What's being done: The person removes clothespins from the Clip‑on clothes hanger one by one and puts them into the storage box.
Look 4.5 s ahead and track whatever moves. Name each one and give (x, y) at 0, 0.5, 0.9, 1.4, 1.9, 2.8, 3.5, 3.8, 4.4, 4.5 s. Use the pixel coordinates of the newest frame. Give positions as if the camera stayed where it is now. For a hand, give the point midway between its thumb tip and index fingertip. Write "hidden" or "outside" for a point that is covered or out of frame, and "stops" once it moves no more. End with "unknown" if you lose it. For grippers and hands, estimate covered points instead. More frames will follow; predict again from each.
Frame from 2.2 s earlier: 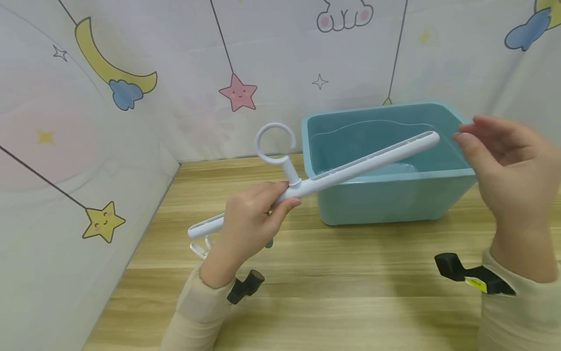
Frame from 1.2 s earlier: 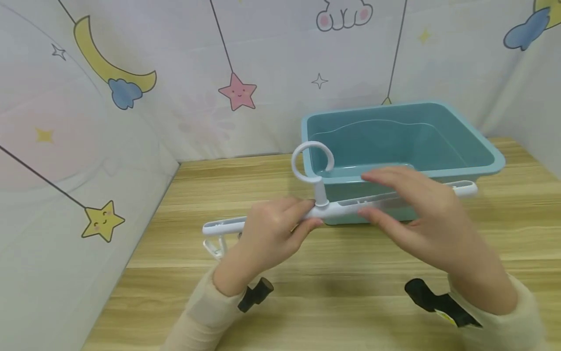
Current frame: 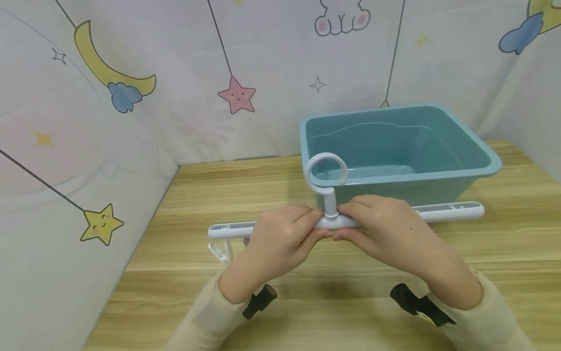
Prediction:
white clip-on clothes hanger: (331, 221) (336, 217) (358, 204) (401, 184) (422, 177) (420, 181) (416, 183) (415, 184) stops
white clothespin: (221, 253) (225, 247) (247, 227) (274, 204) (285, 192) (283, 201) (280, 206) (278, 205) stops
gray clothespin: (246, 240) (264, 238) (280, 236) (306, 202) (321, 197) (319, 205) (318, 208) stops
teal clothespin: hidden hidden (305, 232) (336, 205) (351, 199) (348, 206) (346, 209) stops
left hand: (322, 223) (317, 217) (292, 195) (264, 174) (265, 171) (287, 188) (284, 196) (281, 194) stops
right hand: (327, 227) (334, 219) (355, 207) (399, 192) (420, 185) (417, 190) (415, 192) stops

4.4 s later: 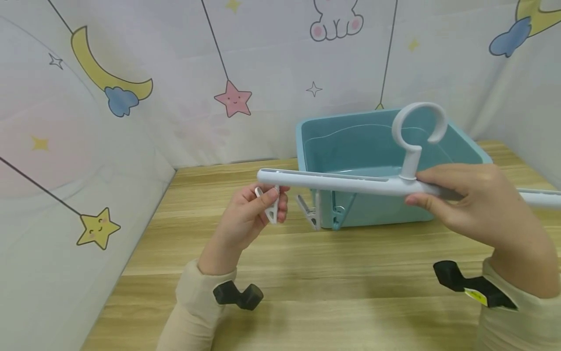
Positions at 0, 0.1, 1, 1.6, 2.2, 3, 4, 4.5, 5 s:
white clip-on clothes hanger: (406, 186) (406, 186) (404, 185) (399, 185) (410, 179) (439, 172) (436, 175) stops
white clothespin: (271, 207) (271, 207) (264, 194) (263, 194) (269, 188) (283, 158) (321, 154) hidden hidden
gray clothespin: (311, 212) (312, 212) (309, 206) (308, 206) (315, 197) (335, 187) (335, 192) stops
teal clothespin: (339, 212) (340, 212) (337, 206) (350, 214) (356, 207) (378, 198) stops
left hand: (278, 193) (279, 193) (280, 185) (270, 182) (277, 179) (298, 155) (324, 151) (323, 160) (309, 166)
right hand: (406, 196) (406, 196) (403, 196) (398, 197) (407, 189) (437, 182) (433, 182) stops

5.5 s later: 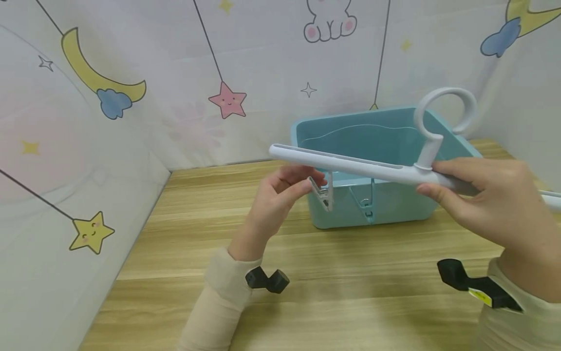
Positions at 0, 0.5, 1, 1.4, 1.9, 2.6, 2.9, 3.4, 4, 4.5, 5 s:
white clip-on clothes hanger: (421, 175) (412, 177) (407, 178) (405, 180) (404, 181) (404, 179) (405, 176) (400, 176) (397, 175) (408, 168) (421, 162)
gray clothespin: (323, 194) (318, 196) (317, 198) (314, 199) (311, 200) (300, 187) (302, 185) (304, 184) (302, 181) (304, 174) (305, 162)
teal clothespin: (366, 202) (358, 203) (356, 205) (355, 207) (354, 208) (353, 203) (352, 201) (349, 200) (348, 199) (355, 190) (364, 185)
left hand: (310, 178) (324, 184) (322, 190) (319, 191) (317, 187) (316, 180) (318, 175) (313, 171) (309, 171) (311, 168) (316, 158)
right hand: (418, 183) (408, 186) (404, 186) (403, 188) (403, 190) (403, 189) (401, 186) (397, 187) (393, 185) (404, 178) (417, 173)

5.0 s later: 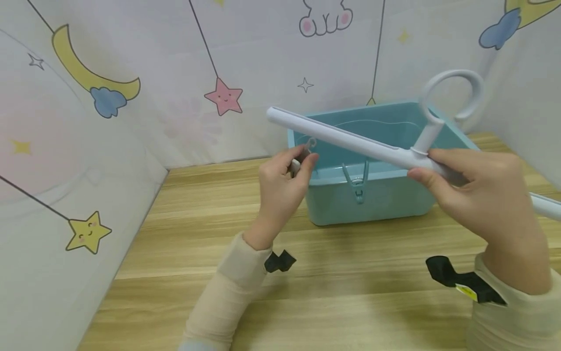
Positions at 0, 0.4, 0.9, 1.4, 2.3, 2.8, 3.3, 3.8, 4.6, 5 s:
white clip-on clothes hanger: (415, 160) (420, 159) (416, 161) (413, 162) (405, 164) (401, 164) (395, 168) (387, 172) (382, 175) (380, 176)
gray clothespin: (300, 160) (308, 155) (312, 156) (315, 168) hidden hidden hidden hidden hidden hidden
teal clothespin: (358, 183) (361, 183) (359, 185) (358, 186) (351, 188) (349, 190) (343, 193) (336, 197) (326, 197) (320, 193)
left hand: (310, 156) (320, 151) (322, 156) (325, 165) (323, 169) (338, 178) (348, 189) (346, 189) (337, 185) (334, 186)
right hand: (412, 171) (417, 170) (411, 170) (410, 172) (401, 174) (399, 174) (390, 175) (384, 179) (379, 182) (377, 184)

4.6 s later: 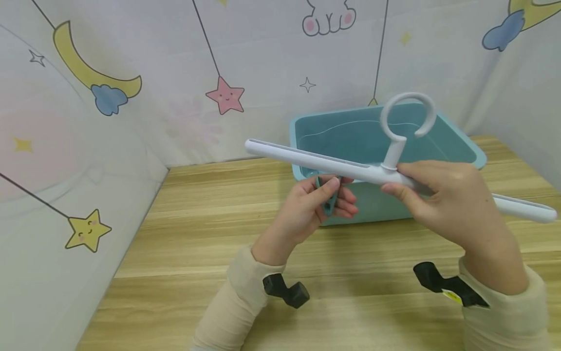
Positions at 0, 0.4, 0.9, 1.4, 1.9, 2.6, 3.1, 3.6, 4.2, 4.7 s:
white clip-on clothes hanger: (387, 175) (384, 177) (383, 175) (378, 176) (383, 169) (412, 156) (414, 155) (411, 158) (402, 162) (382, 171)
teal clothespin: (329, 197) (322, 193) (320, 189) (325, 186) (321, 180) (312, 149) (318, 145) (321, 149) hidden hidden
left hand: (341, 186) (337, 187) (335, 184) (324, 175) (328, 169) (322, 145) (329, 142) (329, 147) (318, 160) (286, 185)
right hand: (384, 182) (381, 184) (378, 184) (373, 187) (378, 178) (405, 168) (406, 169) (405, 170) (398, 173) (377, 179)

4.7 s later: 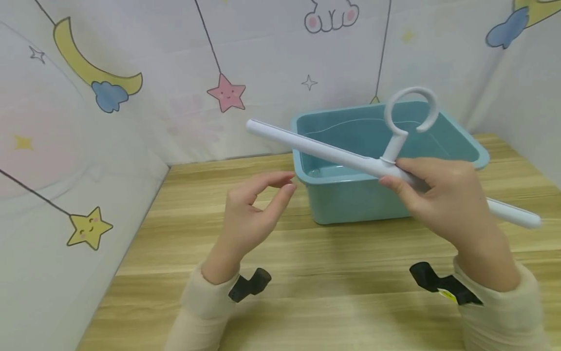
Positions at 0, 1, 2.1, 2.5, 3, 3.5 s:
white clip-on clothes hanger: (386, 169) (311, 234) (304, 254) (303, 254) (303, 259) (304, 261)
left hand: (288, 183) (256, 191) (260, 212) (260, 217) (266, 226) unknown
right hand: (381, 177) (309, 236) (303, 259) (303, 258) (305, 263) (306, 265)

